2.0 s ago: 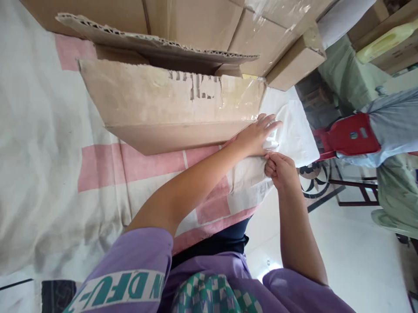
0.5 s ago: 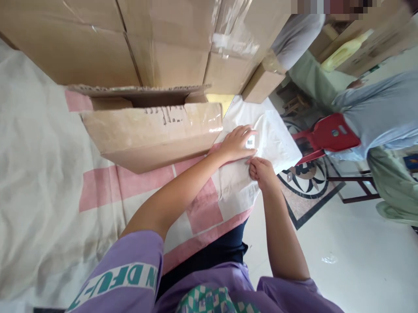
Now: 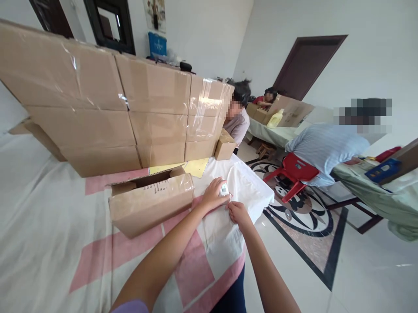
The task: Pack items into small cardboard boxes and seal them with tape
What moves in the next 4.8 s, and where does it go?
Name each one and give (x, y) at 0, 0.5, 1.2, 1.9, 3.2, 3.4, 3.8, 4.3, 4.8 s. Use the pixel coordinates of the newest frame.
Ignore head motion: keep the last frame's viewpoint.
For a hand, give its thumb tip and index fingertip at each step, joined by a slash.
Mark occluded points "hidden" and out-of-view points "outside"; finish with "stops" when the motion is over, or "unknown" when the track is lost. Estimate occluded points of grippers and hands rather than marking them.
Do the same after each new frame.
strip of clear tape: hidden hidden hidden hidden (241, 219) (233, 215) (202, 226) (124, 198) (153, 183)
left hand: (229, 196)/(228, 182) (228, 197)/(229, 183) (229, 198)/(229, 183) (228, 197)/(229, 183) (231, 197)/(228, 180) (230, 201)/(234, 199) (201, 219)/(202, 227) (116, 199)/(121, 203) (150, 184)/(151, 191)
right hand: (227, 203)/(228, 207) (226, 200)/(228, 208) (225, 200)/(226, 208) (227, 201)/(225, 208) (240, 219)/(233, 225) (235, 217)/(227, 224) (199, 224)/(196, 234) (202, 185)/(200, 174) (184, 176)/(176, 178)

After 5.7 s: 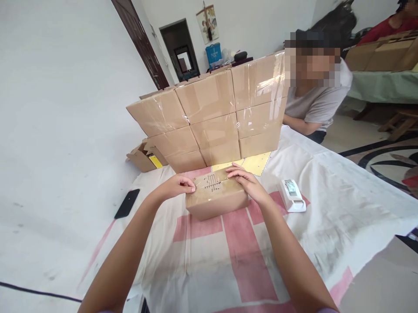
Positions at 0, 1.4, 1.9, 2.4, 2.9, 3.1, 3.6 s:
small cardboard box: (217, 193) (217, 195) (216, 194) (213, 198) (213, 200) (232, 200) hidden
left hand: (195, 190)/(194, 192) (194, 190)/(187, 175) (196, 183)/(194, 181) (195, 183)/(196, 181) (188, 186)/(196, 187) (186, 189)/(194, 188) (190, 190)/(196, 192)
right hand: (236, 177)/(228, 179) (236, 178)/(228, 180) (237, 180)/(229, 181) (230, 206)/(232, 173) (232, 215)/(238, 178) (252, 212)/(263, 180) unknown

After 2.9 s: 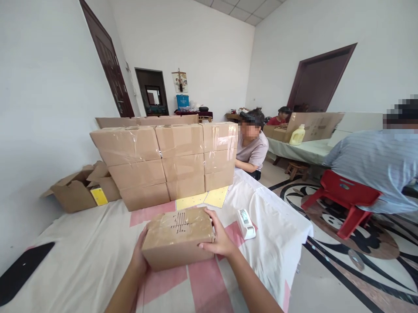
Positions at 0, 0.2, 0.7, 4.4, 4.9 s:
small cardboard box: (178, 238) (199, 234) hidden (246, 171) (246, 171)
yellow packet with barcode: hidden hidden hidden (172, 206) (185, 223)
right hand: (200, 250)/(205, 210) (219, 241)/(226, 210) unknown

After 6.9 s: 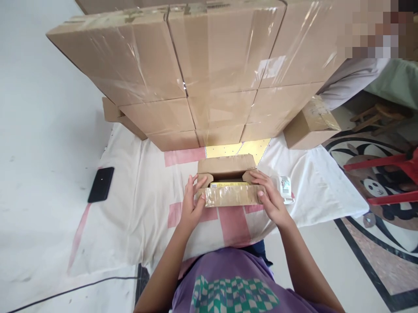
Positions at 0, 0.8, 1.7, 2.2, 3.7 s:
small cardboard box: (229, 184) (234, 188) (229, 188) hidden (234, 194)
left hand: (204, 194)/(190, 174) (207, 196)/(213, 184) (209, 200)/(215, 188) unknown
right hand: (262, 191)/(251, 178) (266, 178)/(255, 178) (289, 192)/(291, 187) (296, 192)/(296, 190) (288, 190)/(294, 189)

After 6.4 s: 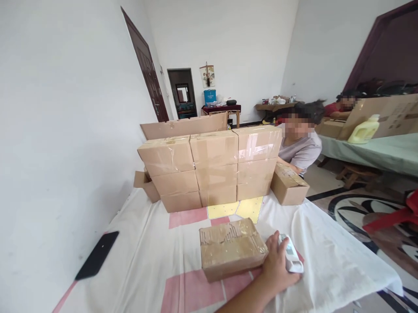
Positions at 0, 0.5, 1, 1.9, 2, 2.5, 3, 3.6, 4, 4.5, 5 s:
left hand: (298, 281)/(286, 240) (299, 282)/(286, 240) (294, 274)/(286, 240) (293, 270)/(288, 247) (294, 270)/(289, 248) (286, 257)/(289, 243) (294, 273)/(288, 244) stops

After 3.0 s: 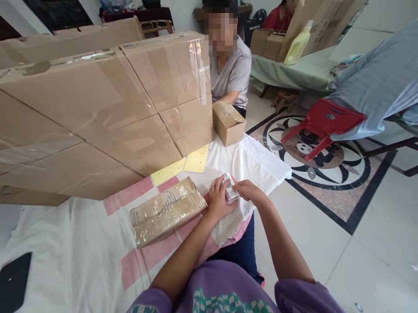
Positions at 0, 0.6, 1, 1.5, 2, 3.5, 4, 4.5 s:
left hand: (235, 198)/(230, 180) (233, 198)/(229, 179) (233, 197)/(229, 180) (233, 196)/(229, 179) (234, 197)/(230, 180) (234, 200)/(238, 196) (233, 198)/(236, 195) (232, 200)/(235, 199)
right hand: (232, 188)/(239, 191) (232, 189)/(240, 196) (234, 193)/(241, 201) (233, 197)/(233, 205) (235, 200)/(237, 208) (235, 201)/(238, 206) (235, 200)/(238, 205) (232, 195)/(238, 204)

